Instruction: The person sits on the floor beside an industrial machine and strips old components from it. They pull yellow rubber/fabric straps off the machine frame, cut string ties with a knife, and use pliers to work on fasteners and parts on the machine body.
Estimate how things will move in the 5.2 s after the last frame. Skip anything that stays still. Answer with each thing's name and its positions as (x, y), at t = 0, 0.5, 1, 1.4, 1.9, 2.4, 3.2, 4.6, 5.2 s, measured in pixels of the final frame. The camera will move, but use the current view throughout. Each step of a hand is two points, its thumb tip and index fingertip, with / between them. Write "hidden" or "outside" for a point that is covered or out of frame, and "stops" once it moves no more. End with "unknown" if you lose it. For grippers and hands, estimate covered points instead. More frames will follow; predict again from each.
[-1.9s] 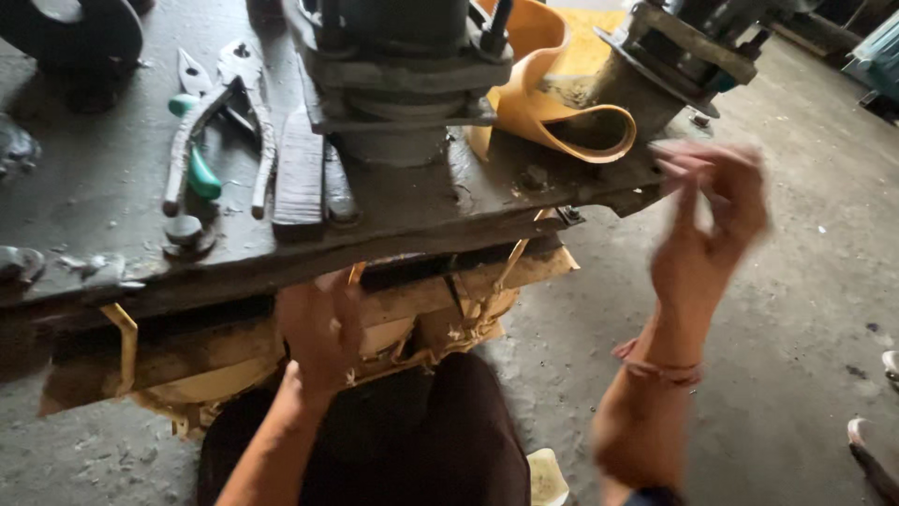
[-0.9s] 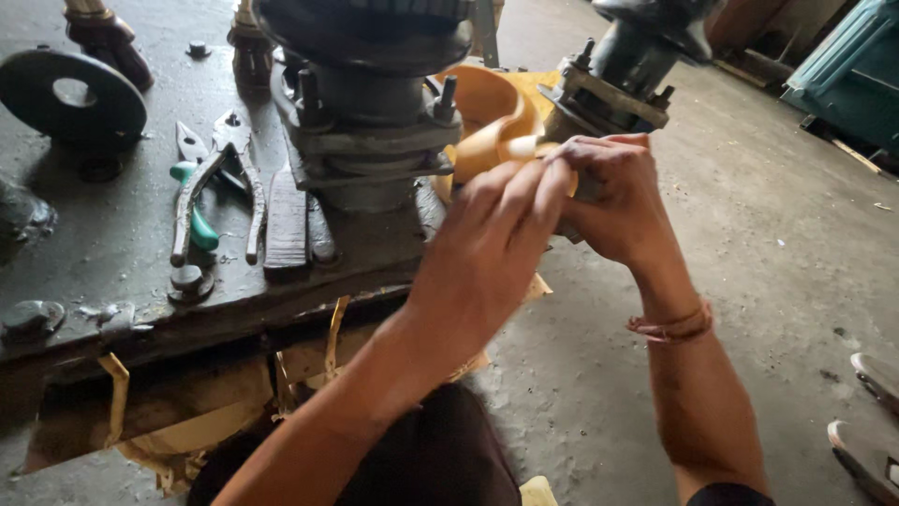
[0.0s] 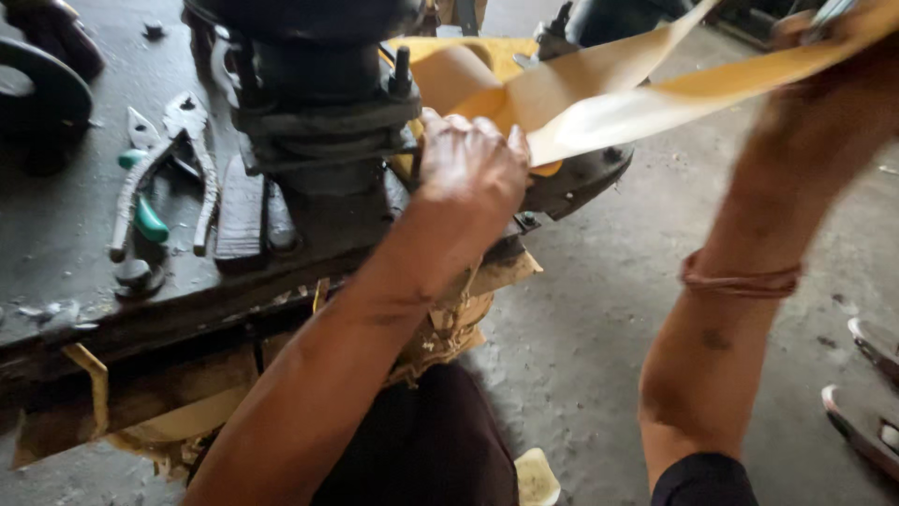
yellow paper strip: (702, 96) (799, 270) (582, 343) (584, 336) (576, 336) (558, 300) (568, 154) (636, 392) (530, 403)
yellow paper strip: (597, 70) hidden hidden hidden hidden (397, 335) (483, 181) hidden hidden
left hand: (502, 185)/(505, 129) (505, 153)/(549, 69) (591, 293)/(610, 248) (587, 287)/(593, 238) (580, 284)/(592, 245) (540, 269)/(548, 236) (504, 340)/(518, 304) (543, 326)/(524, 250) (513, 404)/(489, 343)
right hand: (869, 33)/outside (743, 264)/(736, 244) (614, 280)/(601, 291) (621, 262)/(597, 261) (628, 265)/(631, 269) (548, 318)/(557, 284) (656, 105)/(673, 93) (714, 345)/(711, 365) (567, 387)/(585, 390)

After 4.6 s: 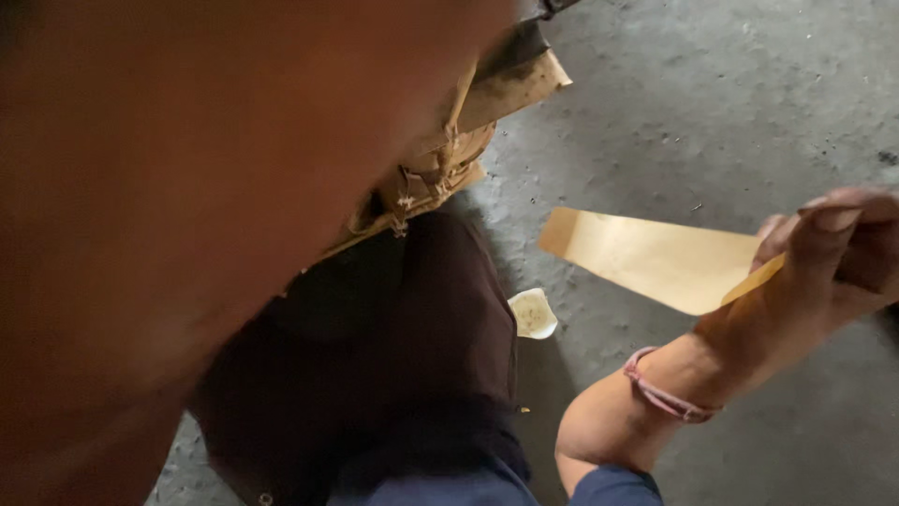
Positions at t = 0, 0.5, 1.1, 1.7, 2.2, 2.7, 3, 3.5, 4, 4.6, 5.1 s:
yellow paper strip: (667, 261) (512, 293) (443, 216) (403, 318) (395, 345) (383, 360) (378, 362) (385, 347) (381, 337) (437, 314) (520, 277)
left hand: (545, 217)/(514, 4) (481, 319)/(442, 223) (420, 228)/(441, 151) (425, 267)/(443, 295) (438, 281)/(467, 280) (425, 295)/(461, 300) (412, 297)/(453, 309) (407, 296)/(432, 305) (398, 305)/(414, 317) (461, 273)/(482, 284) (551, 235)/(565, 256)
right hand: (834, 206)/(800, 228) (570, 253)/(595, 257) (463, 212)/(508, 166) (460, 233)/(456, 234) (469, 242)/(462, 254) (448, 249)/(447, 264) (438, 256)/(442, 272) (435, 270)/(437, 274) (528, 333)/(557, 333) (555, 281)/(597, 274) (574, 211)/(573, 220)

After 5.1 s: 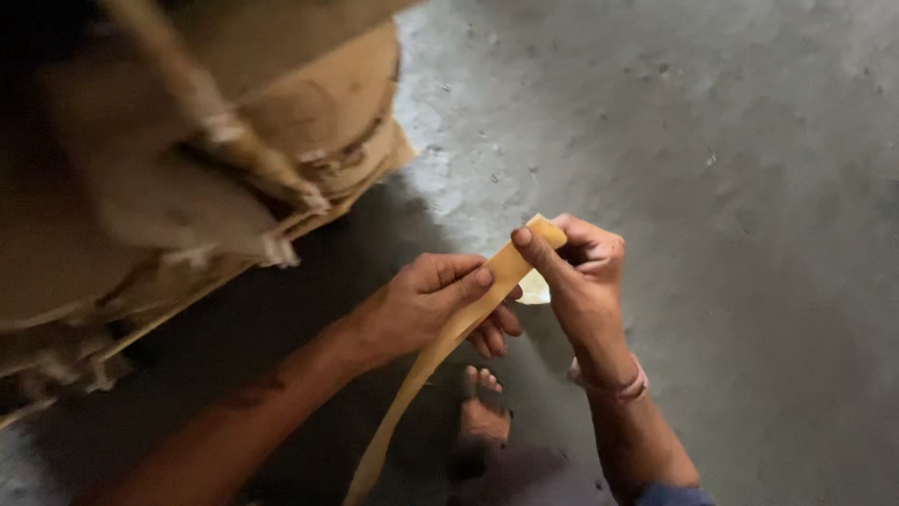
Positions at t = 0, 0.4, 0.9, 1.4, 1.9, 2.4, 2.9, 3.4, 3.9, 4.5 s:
yellow paper strip: (442, 342) (476, 339) (470, 347) (474, 345) (465, 346) (429, 362) (466, 338) (554, 291) (499, 299) (491, 305)
left hand: (486, 272)/(513, 296) (521, 286)/(535, 300) (514, 293)/(530, 305) (514, 290)/(530, 307) (508, 287)/(522, 302) (471, 310)/(482, 320) (482, 313)/(488, 335) (458, 335)/(456, 355) (476, 318)/(482, 279) (476, 312)/(482, 299)
right hand: (519, 230)/(519, 243) (554, 248)/(557, 263) (559, 245)/(556, 256) (588, 226)/(589, 228) (562, 230)/(571, 236) (608, 238)/(623, 224) (553, 242)/(552, 264) (648, 225)/(655, 240) (506, 318)/(526, 268) (550, 307)/(547, 301)

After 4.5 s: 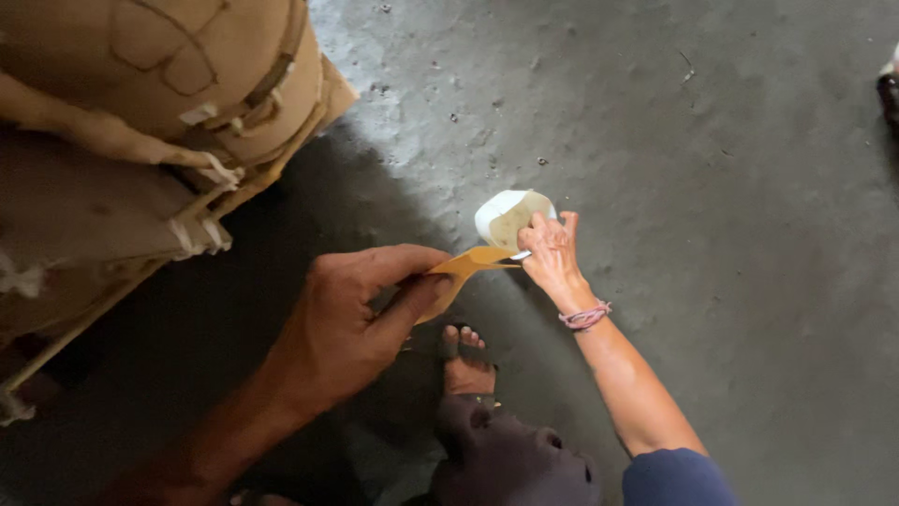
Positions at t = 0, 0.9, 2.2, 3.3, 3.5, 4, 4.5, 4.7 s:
yellow paper strip: (461, 271) (417, 278) (495, 69) outside hidden hidden hidden hidden
left hand: (443, 282)/(449, 264) (437, 235)/(455, 234) unknown
right hand: (524, 250)/(520, 245) (487, 258)/(502, 232) (519, 47)/(484, 69) unknown

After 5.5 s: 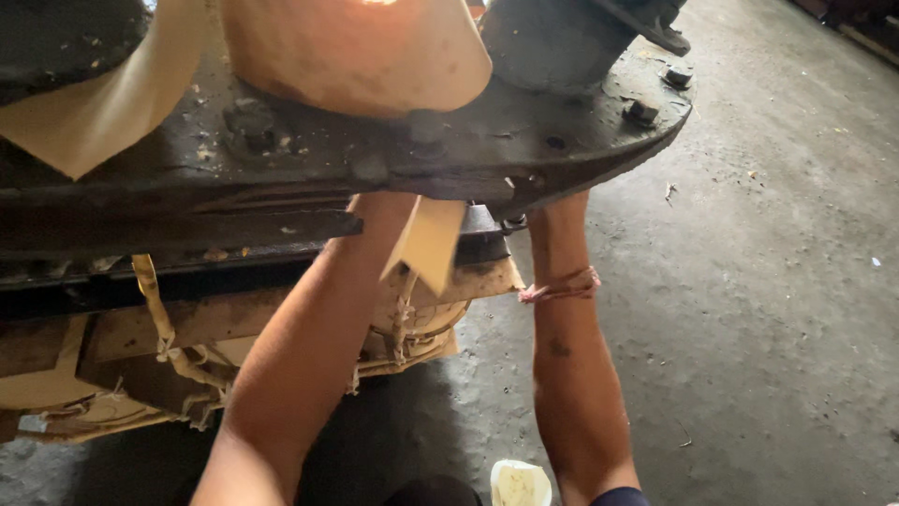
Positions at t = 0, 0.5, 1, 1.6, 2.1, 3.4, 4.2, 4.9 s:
yellow paper strip: (428, 242) (431, 223) hidden hidden hidden (655, 228) (503, 266) (519, 254)
left hand: (456, 90)/(461, 75) (465, 137)/(469, 126) (439, 158)/(440, 151) (470, 177)/(474, 169) (485, 157)/(488, 162) (502, 166)/(500, 161) (483, 134)/(481, 125) (497, 114)/(495, 103)
right hand: (538, 119)/(540, 105) (542, 128)/(544, 111) (524, 151)/(527, 131) (535, 141)/(536, 122) (548, 120)/(546, 101) (597, 163)/(591, 153) (529, 149)/(529, 125) (554, 131)/(556, 108)

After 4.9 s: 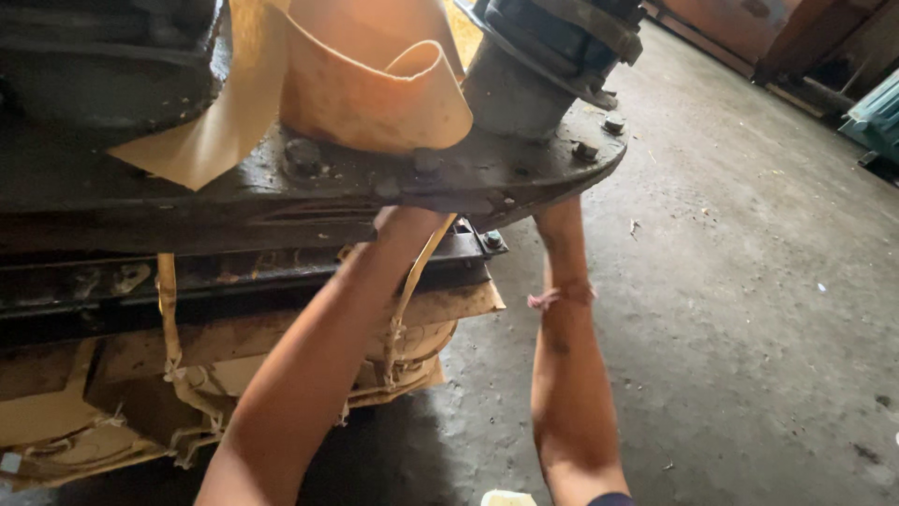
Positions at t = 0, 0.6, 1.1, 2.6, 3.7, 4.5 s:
yellow paper strip: (498, 279) (511, 266) hidden hidden (500, 248) hidden
left hand: (474, 158)/(472, 150) (478, 197)/(479, 177) (446, 170)/(449, 160) (425, 187)/(424, 178) (463, 217)/(458, 206) (436, 188)/(437, 178)
right hand: (524, 173)/(523, 154) (532, 216)/(531, 213) (507, 194)/(503, 181) (502, 186)/(514, 163) (521, 201)/(511, 192) (515, 183)/(512, 174)

